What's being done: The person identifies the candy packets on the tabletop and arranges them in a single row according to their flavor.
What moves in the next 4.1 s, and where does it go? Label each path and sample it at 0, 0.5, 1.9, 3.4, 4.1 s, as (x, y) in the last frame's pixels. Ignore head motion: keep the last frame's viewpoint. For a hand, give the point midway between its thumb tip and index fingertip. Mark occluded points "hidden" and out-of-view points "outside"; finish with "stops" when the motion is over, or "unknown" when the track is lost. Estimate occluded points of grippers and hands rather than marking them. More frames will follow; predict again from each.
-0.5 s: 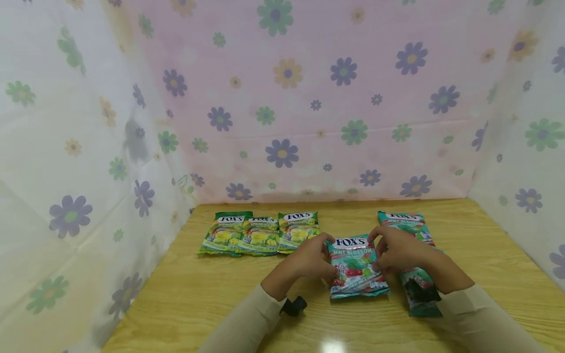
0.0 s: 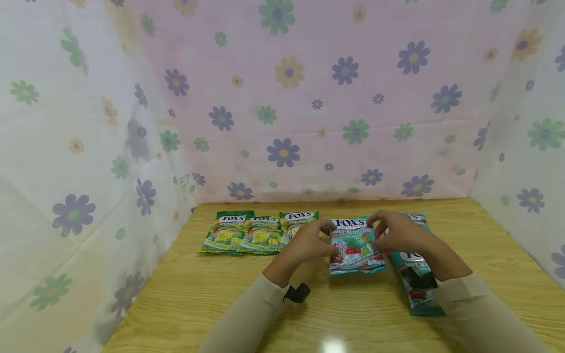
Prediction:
teal Fox's mint candy packet: (354, 245) (350, 226) (340, 227) stops
left hand: (334, 240) (329, 222) (321, 225) (322, 231) (322, 232)
right hand: (361, 235) (359, 215) (353, 226) (354, 234) (354, 234)

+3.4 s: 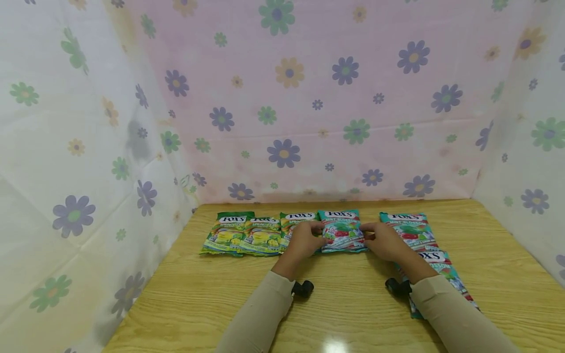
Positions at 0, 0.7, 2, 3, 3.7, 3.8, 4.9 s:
teal Fox's mint candy packet: (410, 231) (410, 231) (410, 231) (409, 232) (409, 230) (409, 230) (396, 225)
left hand: (323, 232) (322, 233) (362, 222) (392, 240) (391, 234) (391, 234) (376, 226)
right hand: (355, 235) (355, 235) (390, 219) (423, 227) (422, 229) (422, 229) (405, 220)

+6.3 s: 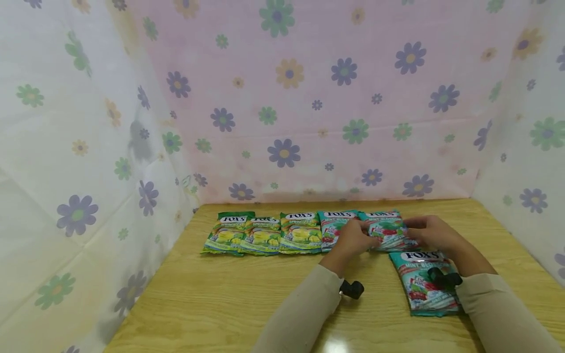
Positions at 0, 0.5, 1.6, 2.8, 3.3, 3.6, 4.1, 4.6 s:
left hand: (372, 238) (367, 242) (367, 245) (378, 240) (389, 257) (394, 263) (403, 271) (408, 281)
right hand: (396, 226) (396, 227) (398, 230) (412, 237) (423, 239) (431, 243) (443, 255) (442, 265)

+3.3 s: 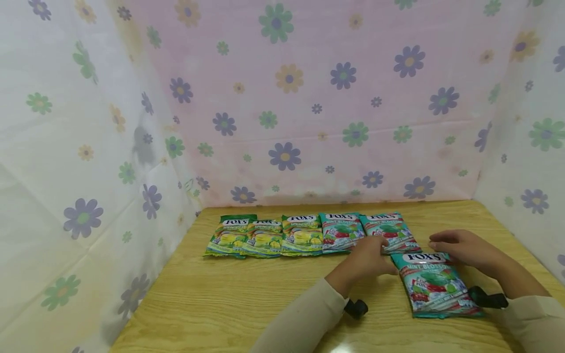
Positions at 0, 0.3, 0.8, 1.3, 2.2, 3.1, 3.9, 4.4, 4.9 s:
teal Fox's mint candy packet: (433, 283) (433, 283) (436, 283) (436, 284) (439, 282) (444, 261) (438, 238) (435, 226) (429, 221)
left hand: (390, 259) (396, 265) (405, 273) (409, 282) (414, 285) (418, 269) (415, 248) (416, 236) (417, 235)
right hand: (425, 240) (432, 244) (445, 257) (443, 267) (448, 269) (450, 250) (445, 227) (445, 215) (438, 215)

